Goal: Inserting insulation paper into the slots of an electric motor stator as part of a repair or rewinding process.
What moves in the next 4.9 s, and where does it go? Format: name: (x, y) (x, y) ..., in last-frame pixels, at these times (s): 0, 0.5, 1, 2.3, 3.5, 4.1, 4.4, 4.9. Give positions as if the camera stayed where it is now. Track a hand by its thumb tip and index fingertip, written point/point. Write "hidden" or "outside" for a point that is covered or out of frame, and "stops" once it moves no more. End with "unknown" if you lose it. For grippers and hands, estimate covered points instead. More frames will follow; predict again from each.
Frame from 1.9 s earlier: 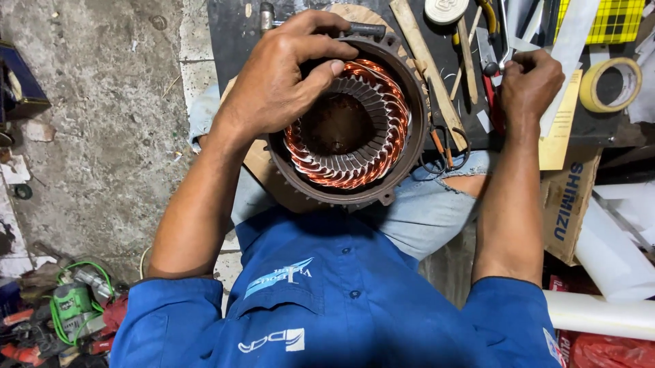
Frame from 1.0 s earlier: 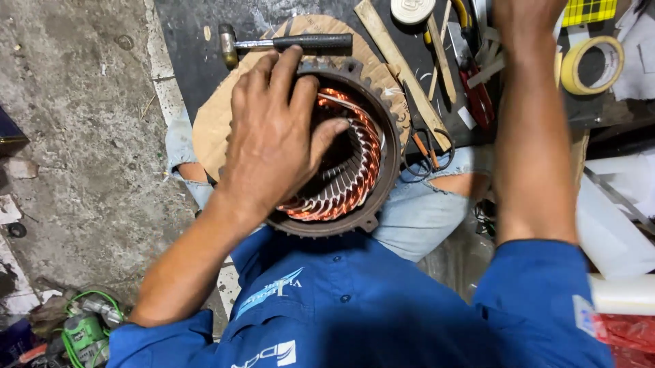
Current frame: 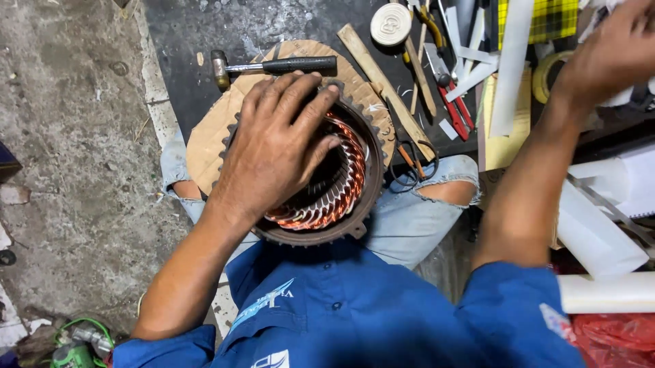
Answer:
white insulation paper sheet: hidden (392, 145) (359, 158) (280, 173) (340, 164) (344, 169) (350, 176) (321, 201)
scissors with orange-wrapped handles: (403, 148) (403, 148) (403, 148) (403, 148) (412, 138) (474, 166) (448, 185) (405, 186)
left hand: (337, 137)/(329, 87) (349, 165)/(324, 116) (316, 157)/(319, 178) (276, 229)/(275, 206) (331, 188)/(370, 165) (343, 195)/(375, 166) (357, 204)/(386, 174) (350, 192)/(345, 176)
right hand: (649, 11)/(637, 15) (439, 207)/(485, 179) (425, 193)/(434, 177) (307, 269)/(315, 249) (426, 168)/(427, 156) (423, 202)/(433, 174) (403, 228)/(411, 194) (371, 229)/(381, 201)

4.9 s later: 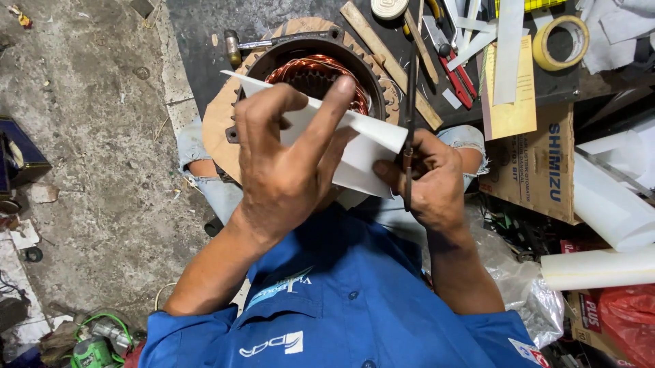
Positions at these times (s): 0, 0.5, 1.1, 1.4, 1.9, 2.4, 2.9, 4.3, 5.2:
motor stator with copper windings: (311, 107) (311, 107) (311, 107) (311, 107) (311, 107) (311, 107) (311, 107) (311, 107) (309, 122)
white insulation paper sheet: (327, 138) (327, 170) (318, 158) (308, 160) (292, 163) (284, 170) (295, 171) (426, 145) (417, 108)
scissors with orange-wrapped handles: (409, 133) (398, 161) (427, 126) (410, 144) (390, 170) (374, 194) (397, 162) hidden (449, 106)
left hand: (354, 122)/(346, 90) (315, 125)/(317, 121) (290, 89)/(297, 100) (282, 82)/(288, 98) (266, 84)/(259, 114) (278, 96)/(276, 108) (275, 89)/(275, 101) (394, 183)/(387, 131) (398, 184)/(372, 122)
right hand: (378, 172)/(387, 145) (372, 186)/(383, 166) (380, 168)/(394, 154) (371, 180)/(380, 161) (355, 198)/(364, 185) (345, 229)/(358, 207) (370, 185)/(374, 173) (457, 156)/(456, 139) (450, 108)/(455, 102)

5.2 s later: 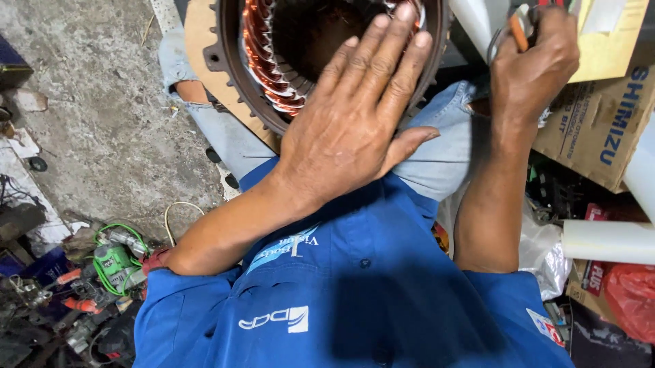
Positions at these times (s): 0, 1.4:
scissors with orange-wrapped handles: (517, 22) (471, 3)
right hand: (519, 26)/(531, 16) (475, 18)/outside

